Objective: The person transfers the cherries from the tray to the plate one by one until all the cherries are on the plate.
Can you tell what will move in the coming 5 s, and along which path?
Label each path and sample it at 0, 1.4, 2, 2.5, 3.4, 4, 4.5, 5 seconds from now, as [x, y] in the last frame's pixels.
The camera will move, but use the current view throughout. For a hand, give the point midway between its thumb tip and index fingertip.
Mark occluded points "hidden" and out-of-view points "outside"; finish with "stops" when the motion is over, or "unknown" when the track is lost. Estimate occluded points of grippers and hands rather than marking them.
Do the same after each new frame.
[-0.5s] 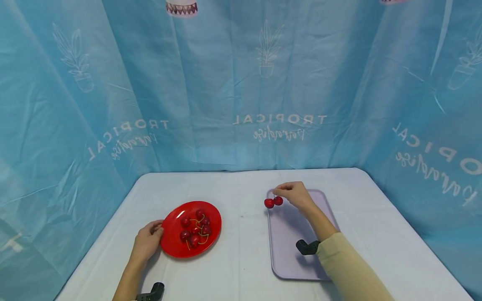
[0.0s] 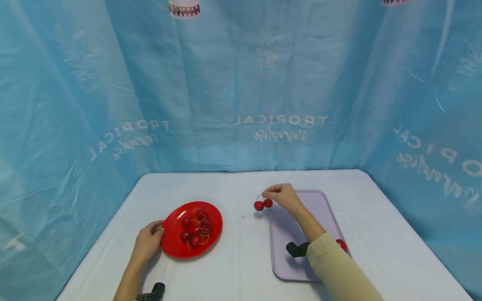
pair of red cherries: [264, 205] [231, 207] [219, 211] [207, 214] [199, 218] hidden hidden hidden
right hand: [264, 194] [232, 196] [219, 199] [207, 203] [204, 208] [220, 205] [224, 204] [232, 211]

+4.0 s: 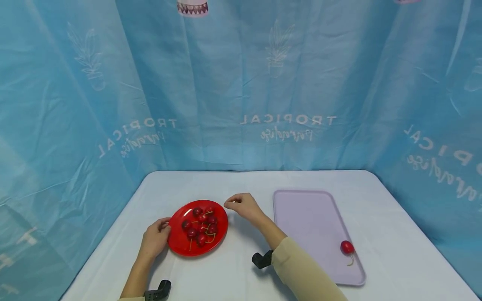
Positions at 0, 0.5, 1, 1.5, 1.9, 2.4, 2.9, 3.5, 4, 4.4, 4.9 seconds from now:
right hand: [226, 204] [230, 203] [238, 210] [245, 214] [251, 216] [263, 219] [275, 225] [289, 231] [301, 237] [313, 241] [327, 247]

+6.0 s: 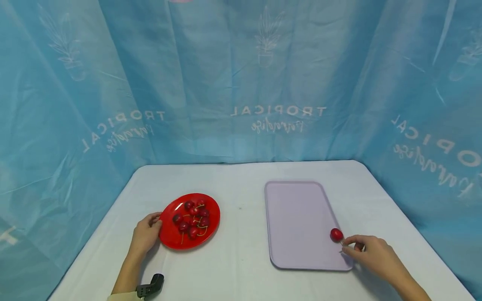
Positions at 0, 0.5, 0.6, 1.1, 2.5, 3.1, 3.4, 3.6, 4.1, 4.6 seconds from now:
single red cherry: [336, 235] [336, 235] [336, 235] [327, 231] [301, 220] [280, 220] [269, 221] [262, 220] [243, 219] [226, 220]
right hand: [343, 249] [336, 245] [337, 245] [339, 244] [311, 227] [290, 226] [279, 226] [272, 225] [254, 223] [238, 223]

